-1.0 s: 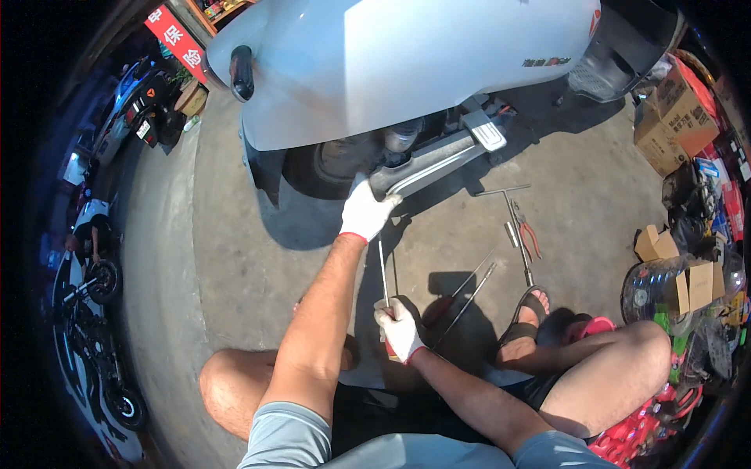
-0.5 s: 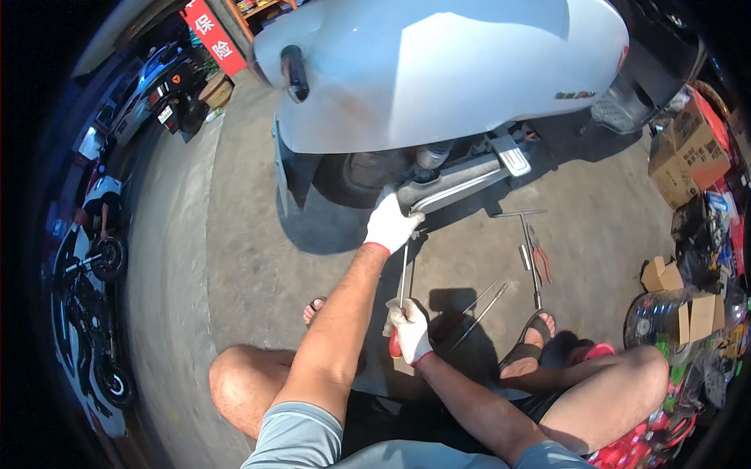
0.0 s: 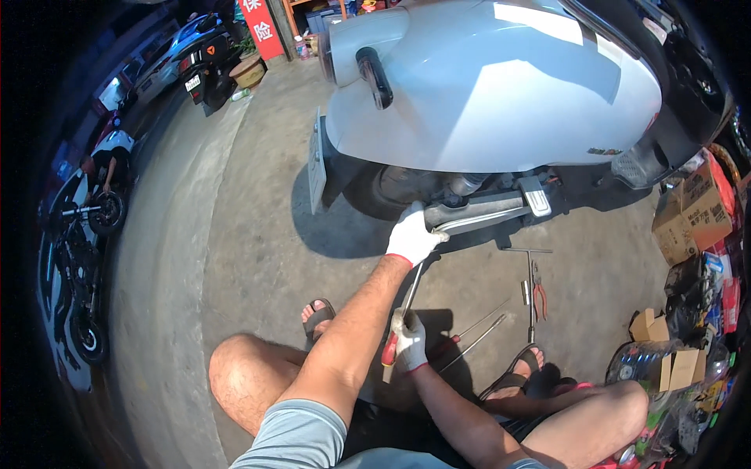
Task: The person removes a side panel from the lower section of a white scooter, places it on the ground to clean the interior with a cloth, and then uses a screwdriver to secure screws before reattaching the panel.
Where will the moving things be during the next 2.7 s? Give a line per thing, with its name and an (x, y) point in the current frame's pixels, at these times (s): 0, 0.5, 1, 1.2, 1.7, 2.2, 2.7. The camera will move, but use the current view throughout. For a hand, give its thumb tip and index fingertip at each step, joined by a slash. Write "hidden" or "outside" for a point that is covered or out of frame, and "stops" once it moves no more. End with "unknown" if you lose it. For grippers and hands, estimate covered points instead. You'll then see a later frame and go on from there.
long red-handled screwdriver: (405, 307) (406, 308) (404, 306) (400, 307) (400, 305) (428, 316) (474, 311)
right hand: (396, 312)/(395, 312) (394, 314)/(392, 312) (393, 313)/(390, 312) (392, 317)/(388, 312) (391, 317)/(387, 315) (413, 321)/(411, 322) (456, 314)/(461, 311)

